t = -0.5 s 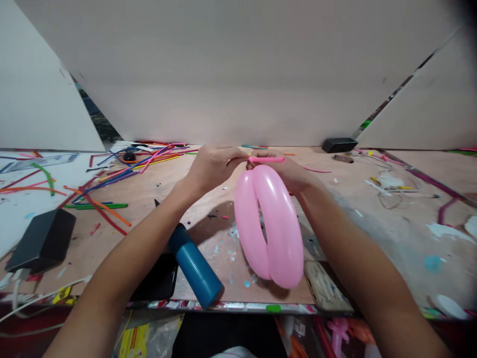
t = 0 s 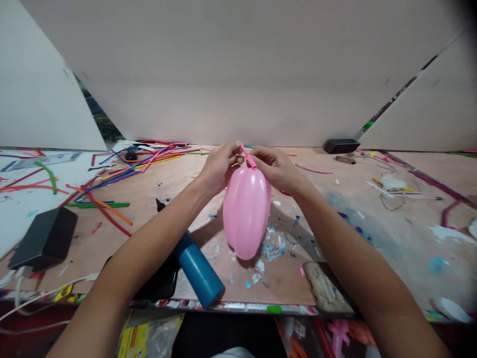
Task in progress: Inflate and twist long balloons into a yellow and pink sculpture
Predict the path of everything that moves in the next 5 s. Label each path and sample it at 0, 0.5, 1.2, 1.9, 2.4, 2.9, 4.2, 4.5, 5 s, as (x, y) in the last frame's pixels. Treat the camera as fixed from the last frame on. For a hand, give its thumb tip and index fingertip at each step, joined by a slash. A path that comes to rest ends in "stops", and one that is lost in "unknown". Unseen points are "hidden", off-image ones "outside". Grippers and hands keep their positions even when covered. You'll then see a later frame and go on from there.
pink twisted balloon: (247, 212) (250, 216) (244, 208) (248, 197) (258, 164) (261, 146) (202, 37) (196, 42) (202, 40)
left hand: (241, 146)/(241, 153) (243, 152)/(244, 154) (251, 152)/(254, 151) (254, 146)/(254, 148) (273, 142)/(275, 130) (295, 163)/(278, 151) (206, 49)/(212, 59) (201, 63)/(207, 72) (207, 55)/(216, 64)
right hand: (246, 160)/(249, 168) (246, 162)/(252, 171) (247, 159)/(250, 169) (255, 159)/(249, 159) (266, 148)/(262, 147) (265, 150)/(261, 150) (186, 220)/(167, 235) (198, 230)/(172, 238) (178, 240)/(154, 250)

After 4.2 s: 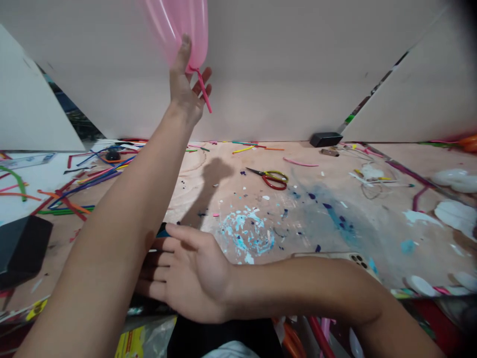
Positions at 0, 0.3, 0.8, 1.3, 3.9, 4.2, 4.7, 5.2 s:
pink twisted balloon: (179, 25) (172, 31) (176, 29) (166, 23) (240, 146) (240, 152) stops
blue hand pump: (162, 232) (162, 232) (162, 232) (162, 232) (272, 165) (270, 168) stops
left hand: (183, 39)/(192, 50) (179, 54)/(188, 64) (184, 45)/(197, 56) (183, 63)/(195, 75) (231, 156)/(224, 142) (161, 165)/(159, 160) (152, 161)/(144, 164) (153, 166)/(144, 164)
right hand: (167, 224)/(148, 240) (180, 233)/(154, 244) (160, 244)/(134, 257) (165, 253)/(136, 265) (274, 155)/(270, 158) (274, 154)/(269, 160) stops

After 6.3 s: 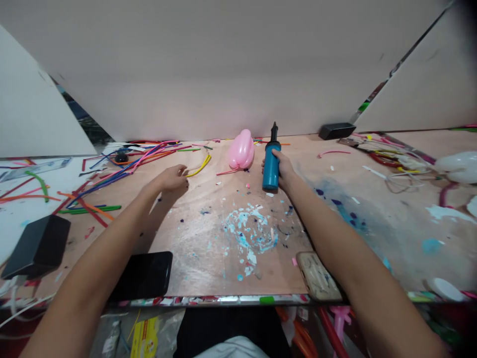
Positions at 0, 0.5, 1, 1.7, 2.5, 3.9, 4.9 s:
blue hand pump: (271, 164) (257, 173) (239, 205) (243, 229) (231, 236) (221, 254) (220, 254)
long yellow balloon: (203, 164) (207, 168) (209, 135) (196, 168) (198, 171) (225, 150) (222, 149)
left hand: (187, 176)/(187, 169) (194, 163)/(193, 163) (209, 130)/(212, 128) (207, 122)/(210, 120) (211, 126)/(213, 125) (232, 168)/(246, 146) (219, 157)/(219, 152)
right hand: (273, 151)/(266, 158) (263, 145)/(252, 154) (219, 161)/(218, 173) (213, 170)/(218, 173) (208, 171)/(211, 172) (232, 157)/(230, 147) (227, 155)/(232, 148)

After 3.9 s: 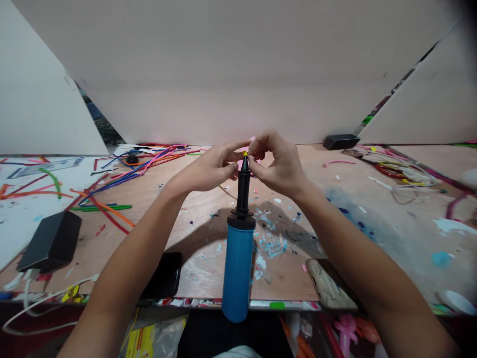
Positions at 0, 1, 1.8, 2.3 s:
long yellow balloon: (245, 154) (243, 153) (242, 156) (233, 170)
left hand: (251, 171)/(264, 152) (236, 160)/(237, 156) (236, 167)/(234, 163) (241, 180)/(239, 176)
right hand: (249, 161)/(248, 151) (245, 159)/(251, 152) (244, 165)/(252, 157) (245, 170)/(254, 164)

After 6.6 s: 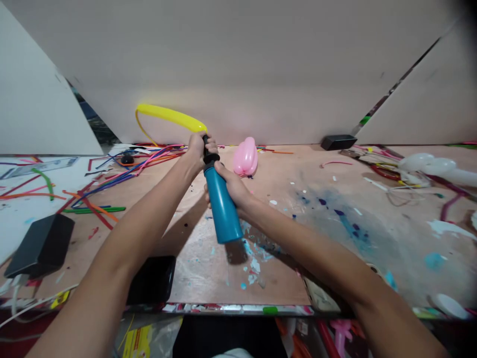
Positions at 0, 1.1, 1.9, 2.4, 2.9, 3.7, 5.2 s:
blue hand pump: (221, 197) (220, 240) (227, 212) (234, 223) (236, 214) (304, 200) (299, 201)
long yellow balloon: (171, 115) (138, 114) (161, 125) (153, 117) (153, 133) (150, 105) (288, 10)
left hand: (210, 133)/(207, 136) (202, 137)/(197, 138) (221, 137)/(217, 139) (227, 144)/(223, 146) (223, 153)/(221, 156) (216, 181)/(212, 191) (242, 222)/(236, 230)

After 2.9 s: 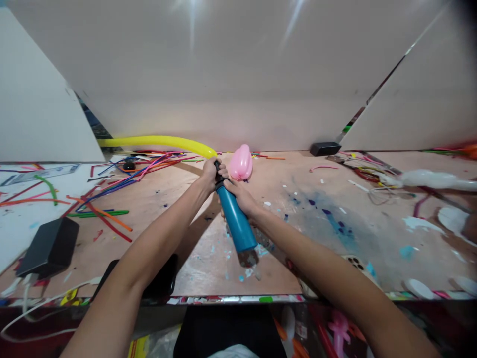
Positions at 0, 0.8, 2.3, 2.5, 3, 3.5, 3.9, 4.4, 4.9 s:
blue hand pump: (234, 212) (294, 200) (290, 201) stops
long yellow balloon: (160, 141) (159, 118) (272, 48) (271, 50) (187, 79) (150, 87) (167, 177) (163, 181) (171, 173)
left hand: (222, 158)/(220, 162) (216, 184)/(212, 193) (240, 220)/(235, 228) (238, 221)/(238, 228) (230, 224)/(237, 206) (230, 218)/(222, 224) (229, 199)/(235, 209) (226, 208)/(228, 209) (230, 208)/(230, 210)
right hand: (223, 180)/(220, 182) (276, 182)/(285, 172) (234, 200)/(234, 207) (234, 201)/(235, 208) (233, 217)/(228, 224) (234, 216)/(234, 219) (235, 208)/(232, 212) (233, 204)/(235, 214) (233, 209)/(234, 218)

